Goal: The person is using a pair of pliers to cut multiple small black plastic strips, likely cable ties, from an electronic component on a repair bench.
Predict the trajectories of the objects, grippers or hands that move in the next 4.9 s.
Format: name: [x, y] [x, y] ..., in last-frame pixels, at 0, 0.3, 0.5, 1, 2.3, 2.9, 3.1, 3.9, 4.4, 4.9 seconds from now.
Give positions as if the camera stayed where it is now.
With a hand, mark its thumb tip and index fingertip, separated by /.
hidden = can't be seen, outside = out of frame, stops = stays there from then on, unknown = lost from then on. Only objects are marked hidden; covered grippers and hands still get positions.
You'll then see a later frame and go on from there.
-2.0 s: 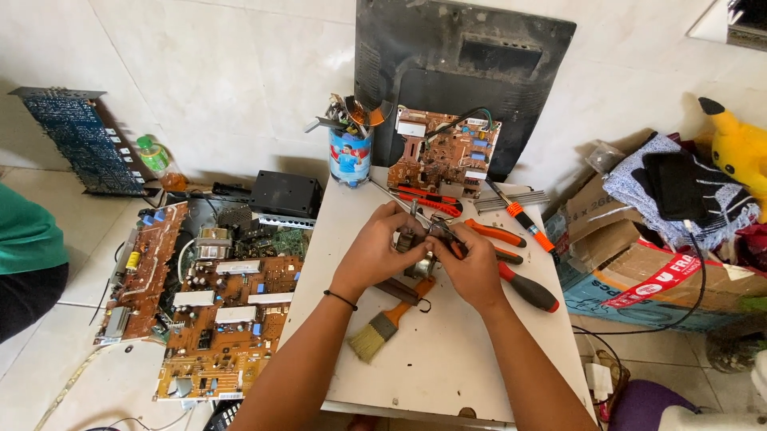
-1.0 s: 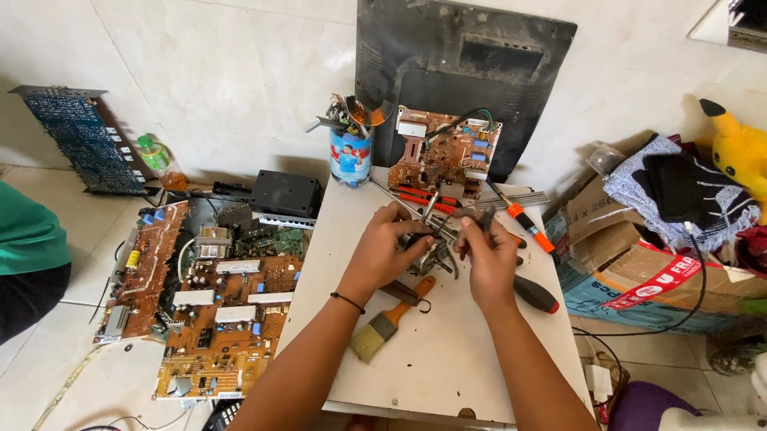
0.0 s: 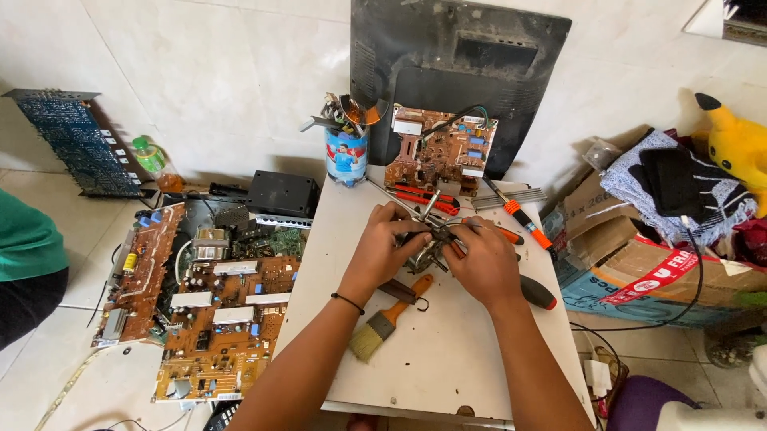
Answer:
right hand: [448, 242]/[452, 233] [449, 245]/[454, 236] [448, 243]/[455, 237] [448, 245]/[457, 238] [451, 248]/[462, 253] [446, 242]/[454, 243] [444, 236]/[446, 228] [438, 233]/[442, 250] [435, 238]/[438, 247] [432, 242]/[433, 231]

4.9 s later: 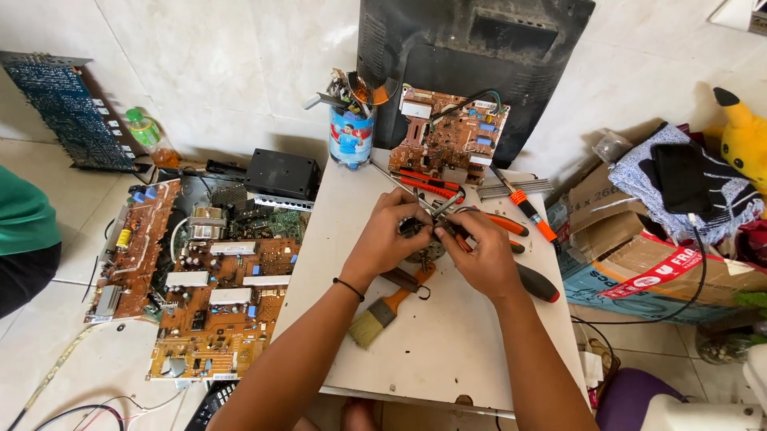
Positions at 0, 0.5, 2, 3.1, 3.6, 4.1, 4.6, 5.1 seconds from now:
right hand: [441, 231]/[442, 220] [442, 226]/[443, 236] [451, 241]/[458, 228] [456, 238]/[460, 226] [454, 239]/[455, 225] [457, 235]/[453, 225] [460, 234]/[455, 225] [458, 241]/[459, 228]

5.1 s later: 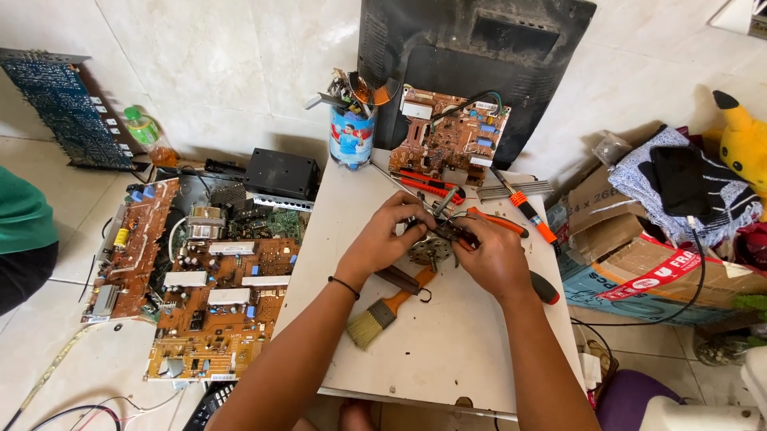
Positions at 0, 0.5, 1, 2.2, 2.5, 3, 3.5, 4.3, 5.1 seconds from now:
small metal electric motor: [433, 238] [430, 238] [429, 237] [425, 239] [423, 238] [412, 237] [413, 233] [425, 228] [423, 228]
small dark flexible strip: [443, 229] [441, 227] [439, 227] [434, 227] [433, 226] [423, 225] [403, 210] [428, 216] [428, 215]
left hand: [427, 227]/[432, 225] [421, 220]/[432, 223] [419, 221]/[430, 223] [416, 221]/[427, 223] [417, 222]/[423, 219] [412, 216]/[415, 213] [410, 208]/[411, 205] [418, 217]/[420, 214] [419, 218]/[419, 216]
right hand: [456, 242]/[458, 229] [447, 243]/[452, 229] [447, 244]/[451, 233] [446, 243]/[447, 232] [448, 242]/[450, 229] [449, 243]/[449, 229] [424, 249]/[431, 221] [448, 240]/[456, 228] [437, 234]/[451, 225]

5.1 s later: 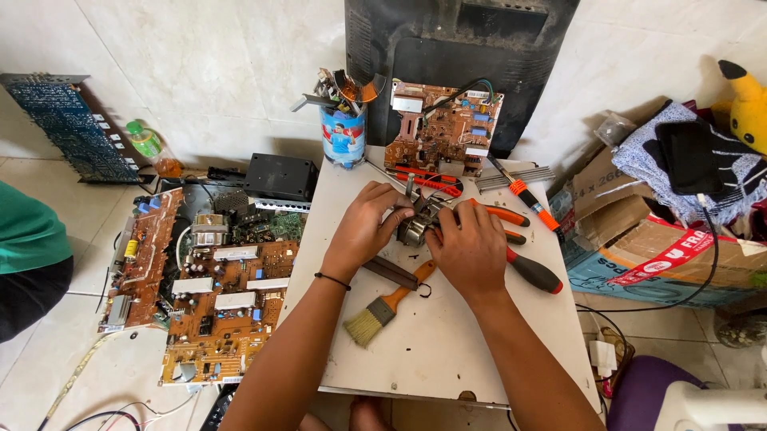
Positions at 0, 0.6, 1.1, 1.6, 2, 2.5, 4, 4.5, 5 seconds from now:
left hand: [410, 212]/[410, 210] [414, 210]/[413, 211] [414, 212]/[412, 212] [415, 212]/[413, 212] [415, 212]/[414, 214] [415, 212]/[415, 213] [417, 230]/[420, 213] stops

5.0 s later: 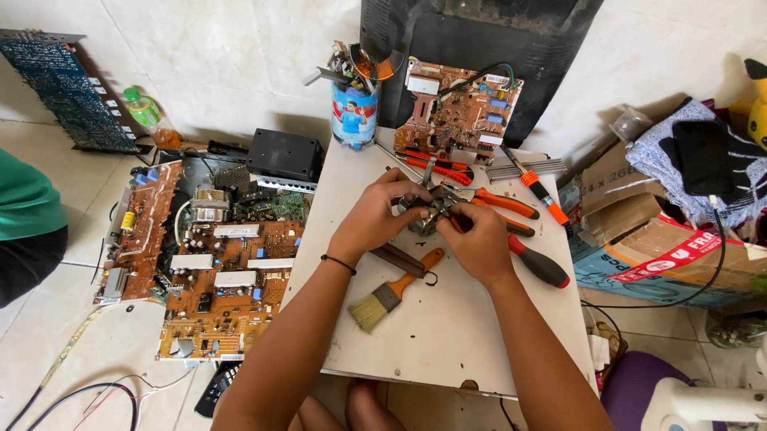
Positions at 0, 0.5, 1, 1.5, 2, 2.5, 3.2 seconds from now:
right hand: [444, 223]/[448, 218] [451, 218]/[459, 209] [451, 216]/[460, 208] [451, 209]/[459, 207] [449, 207]/[462, 209] [451, 212]/[458, 207] [449, 212]/[459, 214]

